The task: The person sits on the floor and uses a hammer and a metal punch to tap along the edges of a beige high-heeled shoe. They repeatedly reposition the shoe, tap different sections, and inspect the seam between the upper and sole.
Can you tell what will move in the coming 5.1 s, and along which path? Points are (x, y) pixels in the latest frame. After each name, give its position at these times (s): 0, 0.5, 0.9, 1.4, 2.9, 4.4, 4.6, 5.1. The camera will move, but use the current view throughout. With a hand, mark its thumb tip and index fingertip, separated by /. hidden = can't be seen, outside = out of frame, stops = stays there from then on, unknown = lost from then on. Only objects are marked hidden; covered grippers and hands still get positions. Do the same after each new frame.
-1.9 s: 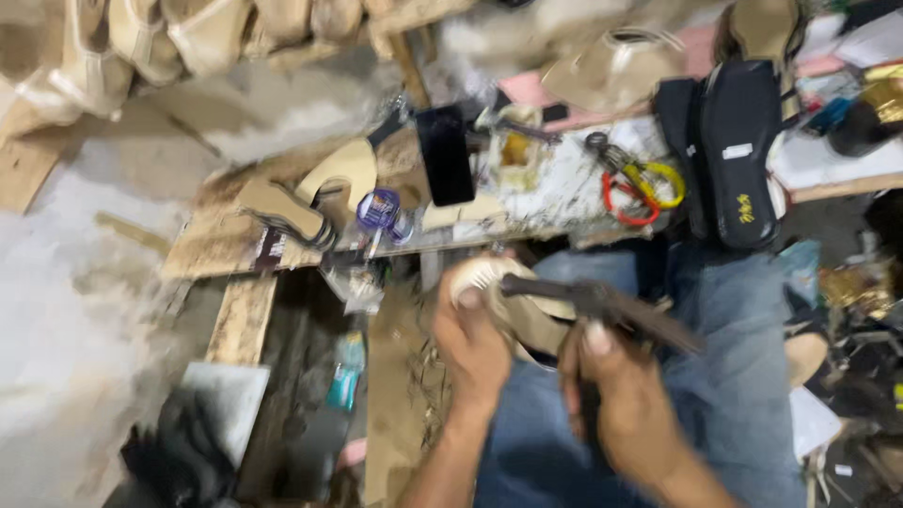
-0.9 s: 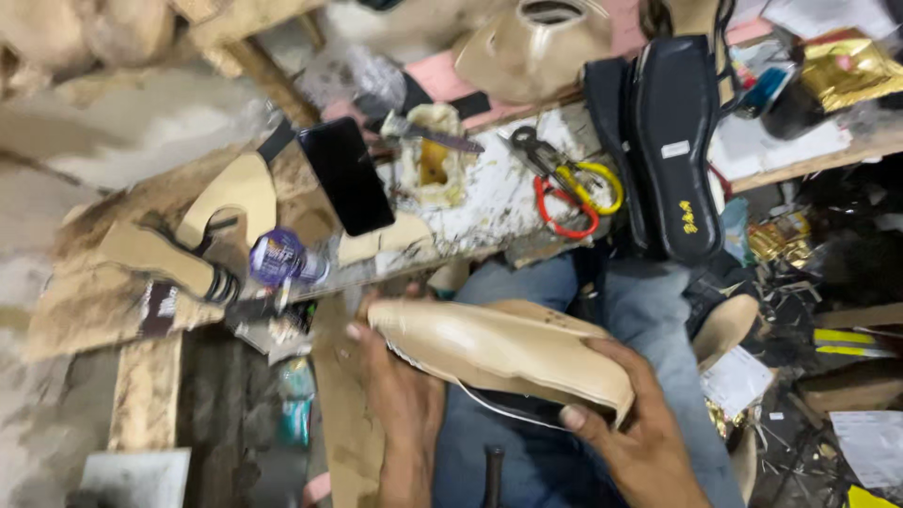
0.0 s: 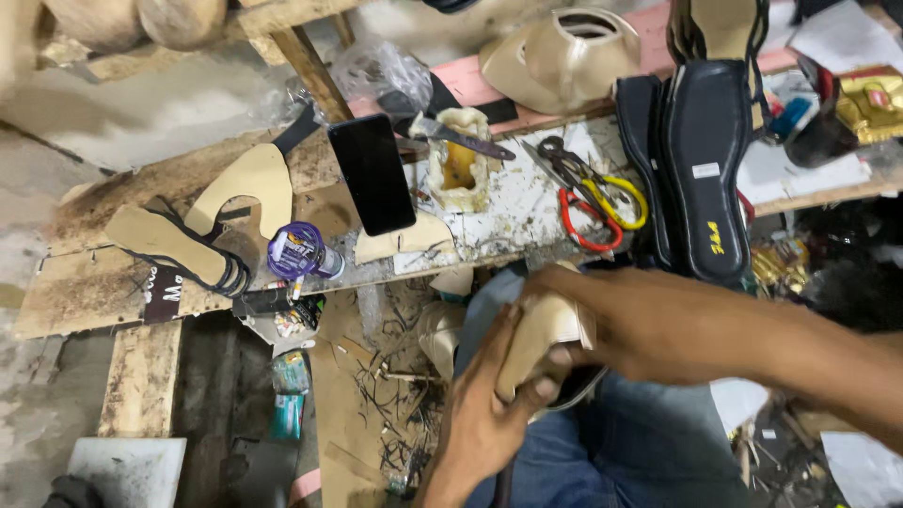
beige shoe on a last: (547, 346) (533, 356) (547, 403) (607, 451) (489, 331) (498, 339) (471, 339) (494, 357)
dark metal pincers: (578, 169) (578, 169) (578, 169) (578, 169) (563, 153) (546, 363) (534, 331) (571, 176)
left hand: (555, 376)/(513, 303) (545, 371)/(497, 309) (554, 391)/(511, 328) (586, 441)/(603, 417) (452, 299)/(408, 257) (491, 323)/(455, 299) (441, 319)/(406, 294) (423, 348)/(387, 294)
right hand: (553, 350)/(520, 283) (557, 311)/(537, 268) (617, 360)/(598, 317) outside/(621, 457) (536, 163)/(556, 130) (553, 378)/(548, 359) (550, 341)/(539, 310) (543, 325)/(531, 284)

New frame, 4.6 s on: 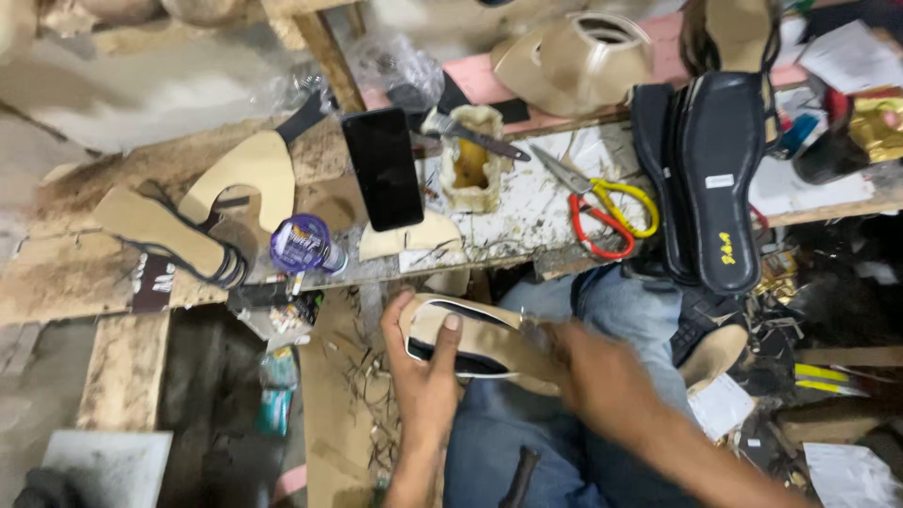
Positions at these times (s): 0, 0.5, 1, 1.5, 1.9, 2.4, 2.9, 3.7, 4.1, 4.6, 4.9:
beige shoe on a last: (480, 343) (507, 363) (798, 478) outside outside outside (578, 393) (513, 367) (516, 368) (516, 382) (514, 382)
dark metal pincers: (539, 336) (582, 183) stops
left hand: (451, 321)/(414, 294) (435, 351)/(397, 294) (720, 422)/(709, 341) (443, 309)/(442, 287) (389, 301)/(391, 299) (518, 355)/(510, 326) (568, 344)/(499, 272) (516, 336)/(440, 280) (502, 328)/(448, 275) (477, 327)/(443, 281) (465, 333)/(434, 289)
right hand: (560, 348)/(549, 315) (555, 331)/(541, 288) outside/(800, 485) outside outside outside (654, 398)/(606, 355) (538, 386)/(536, 312) (538, 396)/(534, 321) (561, 387)/(539, 335) (588, 405)/(581, 357)

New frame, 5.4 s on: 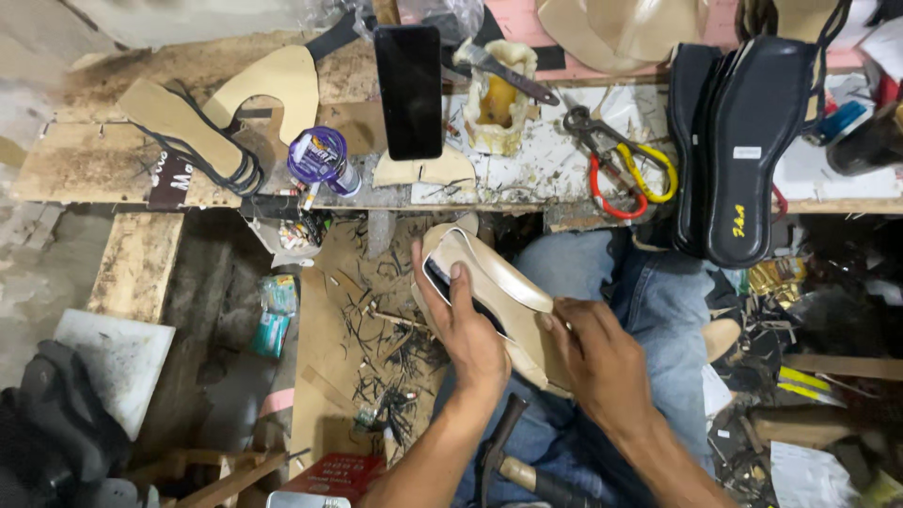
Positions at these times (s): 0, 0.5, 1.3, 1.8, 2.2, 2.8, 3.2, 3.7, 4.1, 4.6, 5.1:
beige shoe on a last: (501, 303) (507, 303) (583, 360) (592, 360) (588, 365) (577, 365) (572, 360) (575, 376) (583, 344) (578, 348) (586, 351)
cobbler's hammer: (514, 470) (514, 470) (514, 470) (514, 470) (514, 470) (514, 470) (514, 470) (514, 470) (497, 458) (651, 373) (751, 391)
left hand: (458, 269)/(423, 240) (460, 257)/(425, 228) (556, 372)/(559, 338) (559, 366)/(558, 306) (547, 362)/(521, 282) (536, 350)/(506, 282) (581, 392)/(507, 307) (539, 402)/(521, 322) (531, 354)/(507, 291) (532, 365)/(506, 301) (535, 367)/(508, 301)
right hand: (547, 323)/(560, 308) (540, 348)/(542, 302) (596, 409)/(599, 356) (575, 372)/(581, 359) (554, 367)/(587, 323) (595, 402)/(630, 342) (596, 391)/(625, 337) (600, 427)/(621, 374) outside/(512, 484) (643, 423)/(643, 443) (742, 433)/(698, 418)

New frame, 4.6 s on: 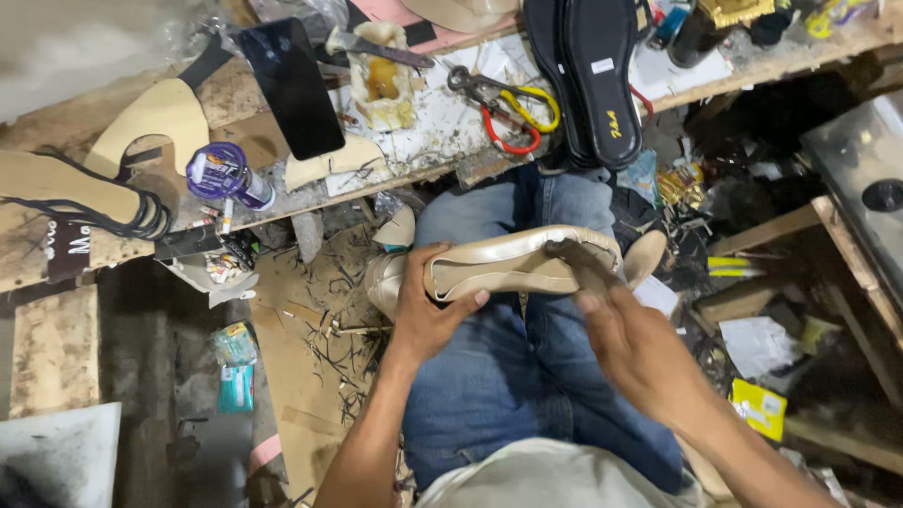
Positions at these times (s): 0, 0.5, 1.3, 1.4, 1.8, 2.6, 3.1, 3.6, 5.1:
cobbler's hammer: (595, 282) (666, 258) (529, 258) (607, 265) (674, 340) (595, 300) (621, 286) (680, 295) (509, 383)
left hand: (484, 294)/(445, 246) (486, 294)/(447, 246) (486, 294)/(444, 249) (485, 292)/(444, 248) (483, 277)/(448, 237) (480, 271)/(451, 234) (477, 272)/(446, 233) (478, 299)/(441, 260) (468, 280)/(436, 232)
right hand: (590, 308)/(598, 329) (654, 267)/(623, 275) (547, 297)/(544, 311) (575, 285)/(568, 306) (634, 355)/(624, 345) (597, 323)/(611, 332) (646, 302)/(627, 311) (658, 305)/(625, 312) (561, 299)/(584, 238)

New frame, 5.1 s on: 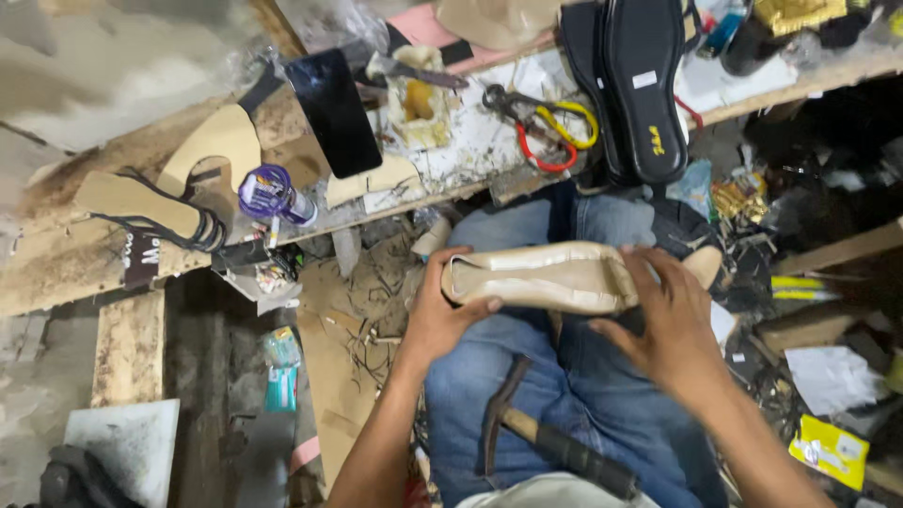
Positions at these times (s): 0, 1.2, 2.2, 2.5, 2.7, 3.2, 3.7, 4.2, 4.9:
beige shoe on a last: (539, 278) (469, 279) (555, 330) (514, 300) (515, 333) (557, 319) outside outside (882, 228)
left hand: (497, 302)/(466, 252) (387, 248)/(454, 227) (443, 202)/(501, 214) (439, 203)/(480, 212) (473, 234)/(504, 241) (494, 205)/(523, 210) (545, 237)/(555, 227) (532, 231)/(541, 218) (618, 256)/(598, 194)
right hand: (593, 327)/(619, 264) (471, 290)/(480, 208) (592, 294)/(555, 297) (532, 290)/(515, 267) (529, 285)/(513, 225) (615, 309)/(525, 322) outside outside outside

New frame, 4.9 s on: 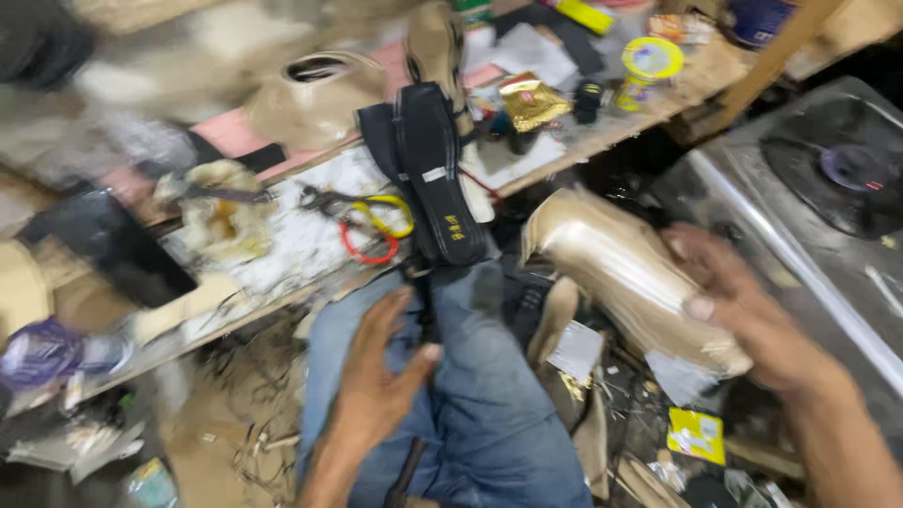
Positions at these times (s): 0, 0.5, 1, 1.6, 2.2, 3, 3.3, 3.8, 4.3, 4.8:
beige shoe on a last: (632, 282) (326, 386) (344, 382) (338, 395) (340, 393) (337, 391) (340, 392) (340, 381) (368, 474) (363, 467)
left hand: (432, 352)/(402, 296) (320, 418)/(277, 353) (273, 403)/(306, 356) (284, 418)/(295, 368) (293, 418)/(298, 376) (302, 415)/(293, 375) (304, 406)/(292, 374) (308, 383)/(307, 354) (302, 350)/(348, 370) (321, 342)/(350, 351)
right hand: (692, 312)/(679, 248) (346, 432)/(328, 350) (332, 419)/(302, 381) (326, 428)/(303, 358) (316, 432)/(288, 359) (319, 427)/(296, 347) (326, 426)/(297, 350) (329, 410)/(328, 348) (351, 355)/(336, 333) (347, 396)/(332, 384)

